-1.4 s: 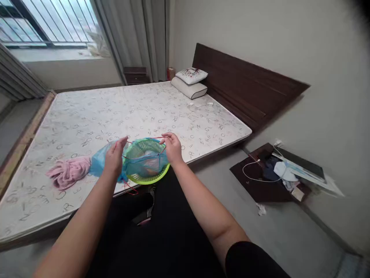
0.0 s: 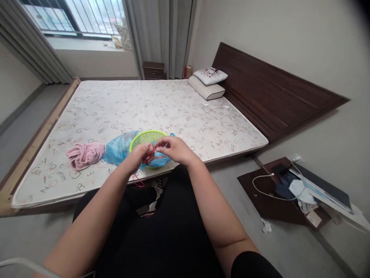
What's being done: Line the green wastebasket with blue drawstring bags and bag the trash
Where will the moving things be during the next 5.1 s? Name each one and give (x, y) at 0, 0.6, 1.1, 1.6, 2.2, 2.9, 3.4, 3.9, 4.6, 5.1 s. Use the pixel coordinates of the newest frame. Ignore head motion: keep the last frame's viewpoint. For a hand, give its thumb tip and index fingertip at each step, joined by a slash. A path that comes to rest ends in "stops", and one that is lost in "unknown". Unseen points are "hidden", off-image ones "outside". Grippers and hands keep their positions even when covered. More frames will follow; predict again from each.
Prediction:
large blue drawstring bag: (158, 158) (153, 160) (145, 152) (140, 153) (148, 154) (146, 155) (147, 164) (144, 161) (141, 155) (148, 160)
left hand: (151, 143)/(147, 155) (143, 143)/(144, 155) (163, 161)/(166, 156) (166, 153)/(169, 154) (119, 141)/(131, 146) (111, 147)/(118, 152) (144, 147)/(145, 143) unknown
right hand: (155, 149)/(153, 146) (150, 152)/(151, 152) (154, 131)/(160, 133) (160, 132)/(161, 130) (194, 126)/(198, 126) (201, 131)/(204, 123) (134, 153)/(136, 149) (145, 127)/(152, 129) (156, 127)/(160, 129) (156, 142)/(162, 145)

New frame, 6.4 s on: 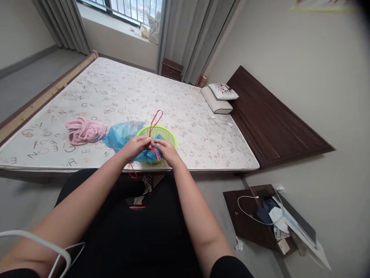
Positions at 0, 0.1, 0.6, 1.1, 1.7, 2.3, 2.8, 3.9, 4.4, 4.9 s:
large blue drawstring bag: (151, 153) (149, 154) (148, 155) (151, 151) (152, 154) (156, 152) (153, 147) (154, 151) (112, 121) (56, 81)
green plastic wastebasket: (157, 143) (157, 143) (157, 143) (157, 143) (157, 143) (157, 143) (157, 143) (155, 148) (157, 151) (157, 146)
left hand: (152, 139)/(153, 145) (151, 139)/(153, 144) (151, 141)/(154, 145) (147, 137)/(149, 141) (147, 139)/(149, 146) (147, 140)/(149, 144) (136, 137)/(138, 138) (149, 147)/(150, 146) unknown
right hand: (156, 144)/(151, 141) (153, 147)/(150, 143) (151, 146)/(151, 144) (153, 147)/(154, 149) (155, 139)/(150, 140) (176, 131)/(172, 137) (188, 139)/(182, 140) (162, 166)/(163, 157) (158, 166)/(158, 162) (159, 166)/(159, 162)

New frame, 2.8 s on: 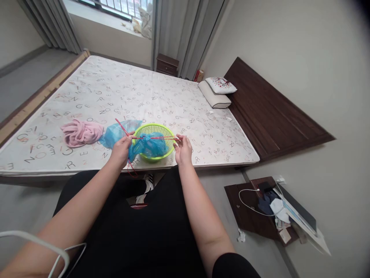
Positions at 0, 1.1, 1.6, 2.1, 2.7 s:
large blue drawstring bag: (151, 146) (151, 150) (105, 122) (38, 81) (46, 125)
green plastic wastebasket: (154, 142) (153, 147) (155, 150) (155, 145) (152, 144)
left hand: (133, 136)/(135, 138) (147, 146)/(148, 145) unknown
right hand: (186, 136)/(181, 137) (162, 165)/(163, 155) (158, 165)/(158, 160) (158, 165)/(158, 160) (156, 170)/(155, 159)

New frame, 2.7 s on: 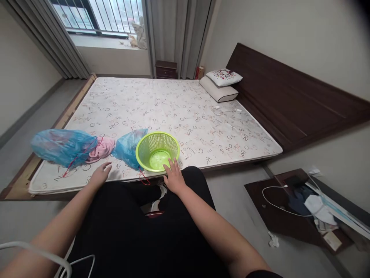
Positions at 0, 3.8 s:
left hand: (111, 166)/(111, 165) (143, 141)/(145, 138)
right hand: (165, 176)/(163, 165) (174, 139)/(177, 132)

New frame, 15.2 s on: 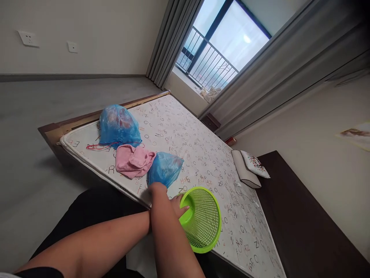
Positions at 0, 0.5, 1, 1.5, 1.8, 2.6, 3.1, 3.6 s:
small blue drawstring bag: (165, 168) (165, 168) (165, 168) (170, 171) (172, 170) (185, 169) (188, 169) (188, 169)

